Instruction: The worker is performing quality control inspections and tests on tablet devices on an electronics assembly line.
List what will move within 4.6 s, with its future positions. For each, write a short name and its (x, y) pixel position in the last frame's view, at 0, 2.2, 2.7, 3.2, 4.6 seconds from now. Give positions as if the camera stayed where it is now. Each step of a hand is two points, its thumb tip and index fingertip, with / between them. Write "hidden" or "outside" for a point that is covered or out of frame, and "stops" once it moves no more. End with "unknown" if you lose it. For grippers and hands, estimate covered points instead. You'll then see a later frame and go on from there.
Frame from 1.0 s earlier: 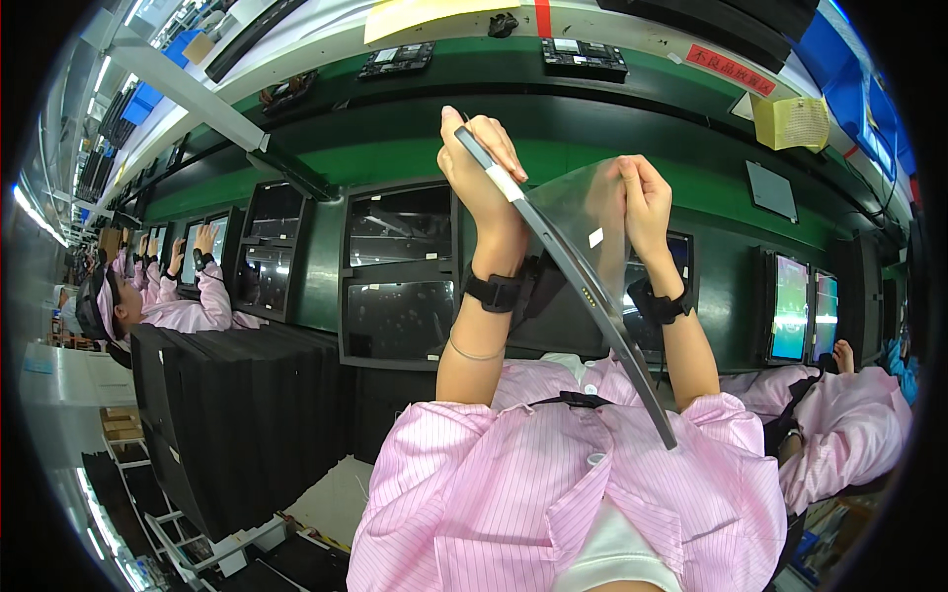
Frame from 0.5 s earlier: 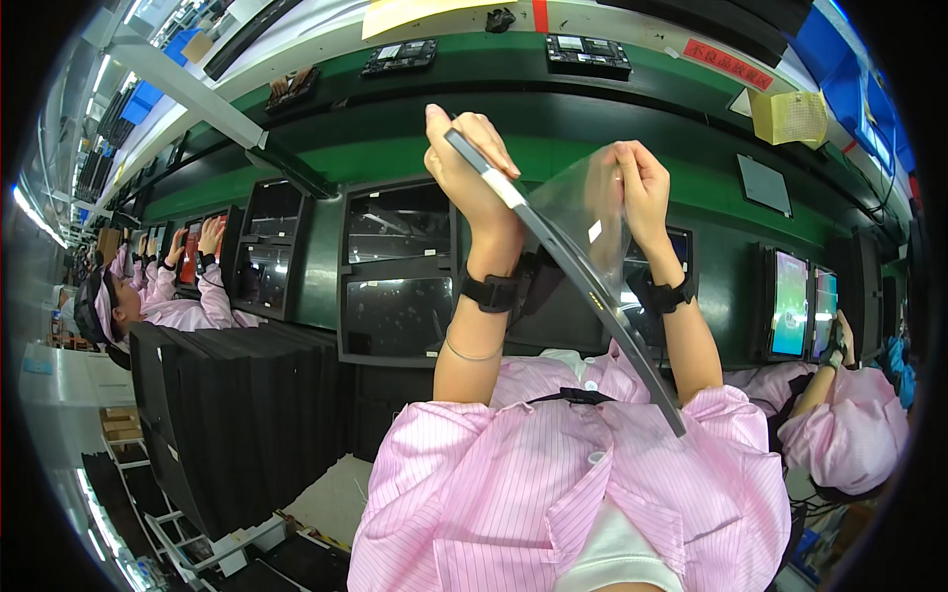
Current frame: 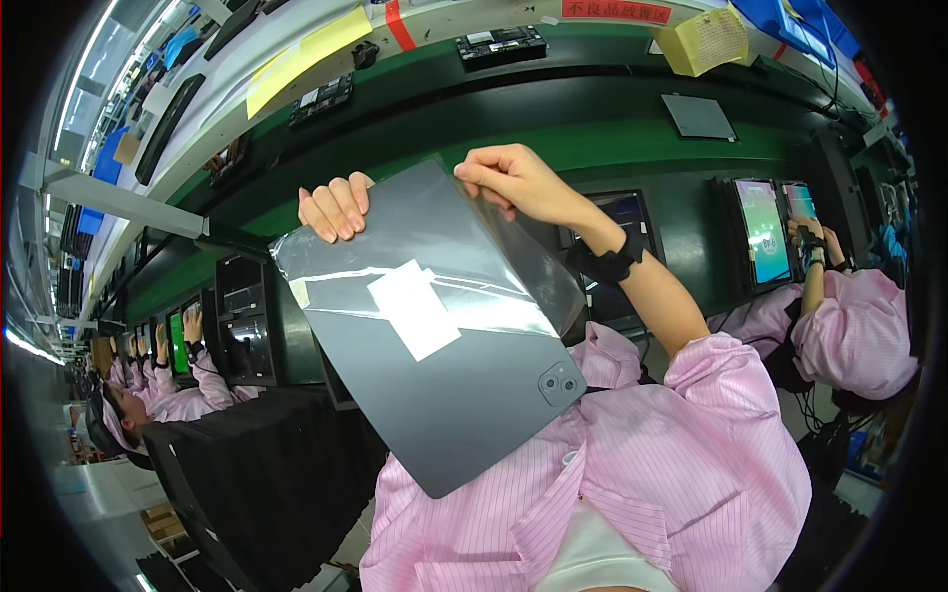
grey tablet: (437, 333) hidden hidden (318, 469) (438, 377)
clear protective film: (452, 266) hidden hidden (285, 440) (397, 293)
small grey rectangular pad: (698, 117) (566, 128) hidden hidden hidden
right hand: (461, 165)/(478, 194) (615, 142)/(589, 130) (410, 238)/(389, 255) (373, 245)/(359, 243) (420, 236)/(428, 243)

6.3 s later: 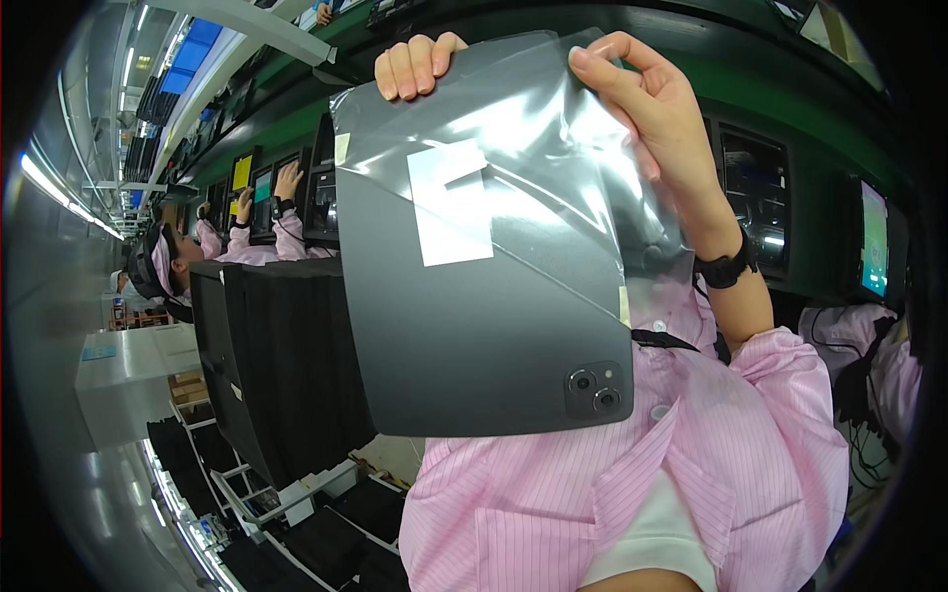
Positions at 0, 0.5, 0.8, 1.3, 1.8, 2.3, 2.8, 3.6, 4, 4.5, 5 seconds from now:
grey tablet: (481, 244) (521, 214) (512, 213) (516, 222) (526, 226) (529, 233) (530, 235) (516, 228) (512, 222) (509, 222) (648, 134)
clear protective film: (511, 178) (522, 144) (511, 196) (513, 225) (521, 230) (524, 238) (524, 237) (512, 221) (509, 215) (506, 215) hidden
left hand: (378, 96)/(385, 97) (385, 88)/(413, 108) (411, 112)/(437, 111) (419, 145)/(431, 144) (429, 159)/(437, 160) (432, 163)/(441, 164) (433, 166)/(442, 166) (518, 170)/(529, 169) (538, 176)/(551, 175) (527, 179)/(534, 182) (465, 180)/(504, 173)
right hand: (576, 61)/(582, 71) (597, 132)/(621, 126) (616, 281)/(601, 266) (675, 249)/(660, 173) (666, 248)/(651, 199) (667, 258)/(663, 186) (683, 254)/(670, 183) (626, 312)/(603, 286) (621, 293)/(597, 264) (626, 297)/(604, 262) (709, 134)/(704, 124)

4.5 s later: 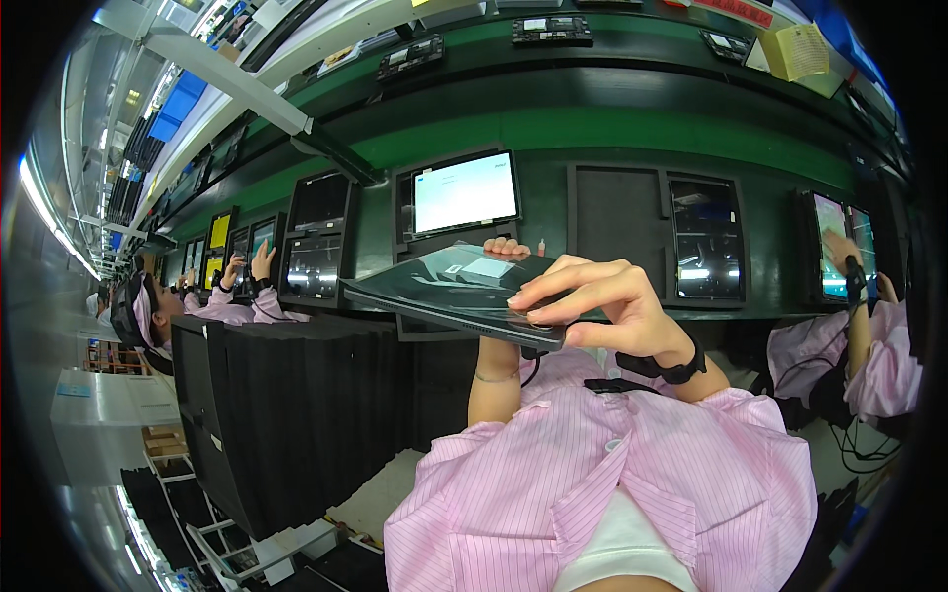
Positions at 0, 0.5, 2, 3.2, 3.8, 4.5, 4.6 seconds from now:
grey tablet: (465, 290) (579, 203) (579, 276) (581, 285) stops
left hand: (484, 248)/(491, 251) (426, 252)/(463, 244) (522, 295)/(527, 292) (522, 305)/(534, 299) (521, 309)/(529, 302) stops
right hand: (563, 349)/(539, 320) (634, 194)/(632, 185) (659, 189)/(621, 182) (654, 193)/(618, 170) (651, 198)/(622, 176) stops

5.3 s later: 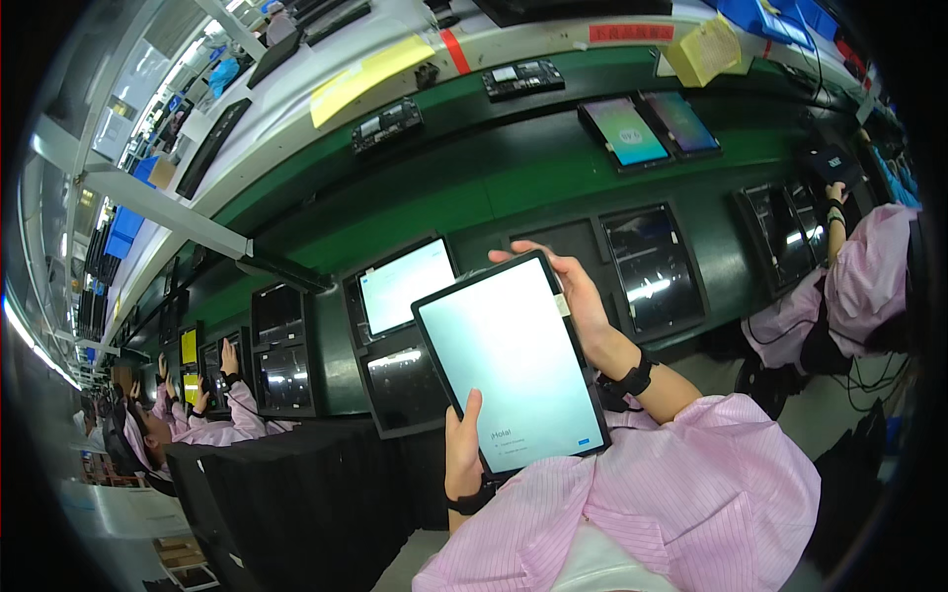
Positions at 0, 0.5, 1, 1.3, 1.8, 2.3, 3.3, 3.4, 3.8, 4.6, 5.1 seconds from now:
grey tablet: (512, 367) (457, 375) (445, 374) (445, 371) (467, 355) (458, 356) (461, 384) (470, 375) (511, 336) (544, 332) (575, 298)
left hand: (472, 391)/(479, 385) (435, 406)/(442, 402) (435, 413)/(441, 407) (434, 414)/(434, 400) (453, 412)/(438, 390) (449, 422)/(434, 408) (454, 441)/(446, 441) (454, 439)/(445, 439) (464, 413)/(439, 403) (478, 383)/(474, 366) (495, 364)/(492, 348)
right hand: (546, 253)/(509, 240) (422, 18)/outside (427, 8)/outside (455, 146)/(431, 139) (509, 262)/(448, 269) (520, 267)/(477, 284) (512, 312)/(507, 333) (512, 312)/(511, 329) (567, 277)/(525, 286) (591, 262)/(528, 250) (616, 245)/(565, 229)

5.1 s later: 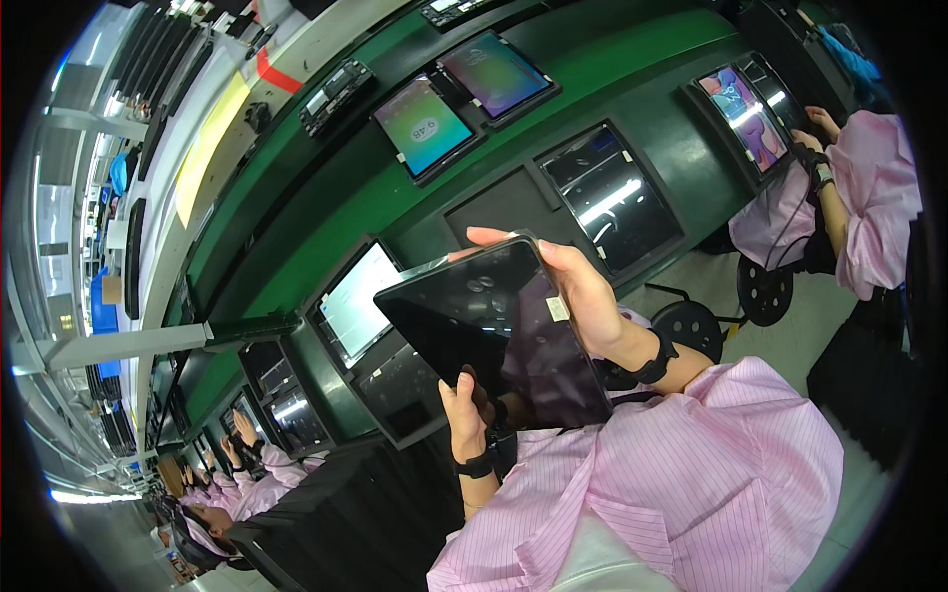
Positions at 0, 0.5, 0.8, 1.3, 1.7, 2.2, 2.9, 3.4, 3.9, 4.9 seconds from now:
grey tablet: (498, 334) (521, 276) (514, 255) (527, 234) (529, 211) (514, 188) stops
grey tablet: (609, 197) (609, 197) (609, 197) (609, 197) (609, 197) (608, 200) (587, 176) (578, 187) stops
left hand: (462, 372)/(458, 351) (473, 335)/(475, 327) (477, 296)/(487, 303) (510, 263)/(484, 266) (528, 277)/(485, 263) (538, 285)/(510, 265) (549, 211)/(527, 190) (548, 129)/(552, 127) (556, 126)/(555, 120) (544, 129)/(558, 132)
right hand: (537, 241)/(470, 235) (561, 188)/(503, 188) (606, 187)/(613, 178) (634, 200)/(647, 181) (628, 203)/(642, 181) (648, 188)/(658, 175) (605, 207)/(602, 182) (595, 213)/(593, 185) stops

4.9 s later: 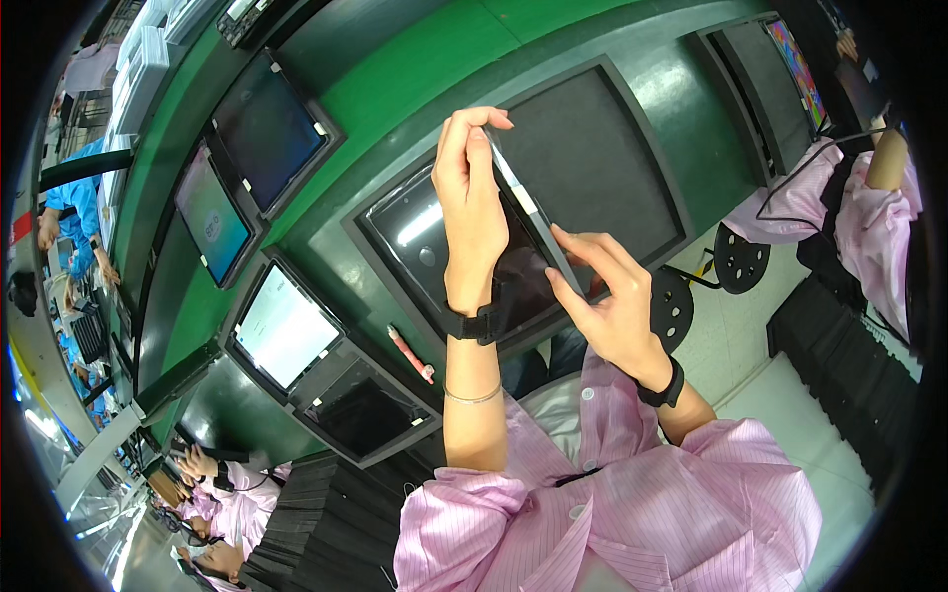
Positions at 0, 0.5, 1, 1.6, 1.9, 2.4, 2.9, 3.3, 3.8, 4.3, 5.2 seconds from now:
grey tablet: (430, 244) (430, 244) (454, 249) (448, 258) (448, 258) (455, 256) (447, 264) (194, 299) (172, 279) (150, 328) (152, 404)
grey tablet: (530, 210) (587, 178) (587, 178) (587, 178) (587, 178) (587, 178) (590, 201) (268, 189) (204, 198) (169, 261) (156, 355)
black two-slot foam tray: (521, 207) (521, 207) (521, 207) (521, 207) (521, 207) (521, 207) (512, 235) (228, 251) (188, 240) (161, 295) (156, 381)
left hand: (479, 127)/(505, 127) (412, 219)/(406, 195) (425, 282)/(380, 278) (424, 284)/(379, 277) (424, 282)/(378, 277) (426, 298)/(379, 293) (408, 324)/(400, 308) (215, 437)/(211, 386) (372, 519)/(379, 480) (394, 491)/(400, 457) (398, 478)/(404, 454)
right hand: (560, 273)/(563, 229) (644, 206)/(649, 173) (512, 247)/(526, 218) (467, 195)/(475, 163) (463, 198)/(473, 164) (545, 171)/(553, 136) (647, 175)/(640, 167) (367, 121)/(371, 109) (216, 161)/(224, 148) (191, 231)/(187, 202) unknown

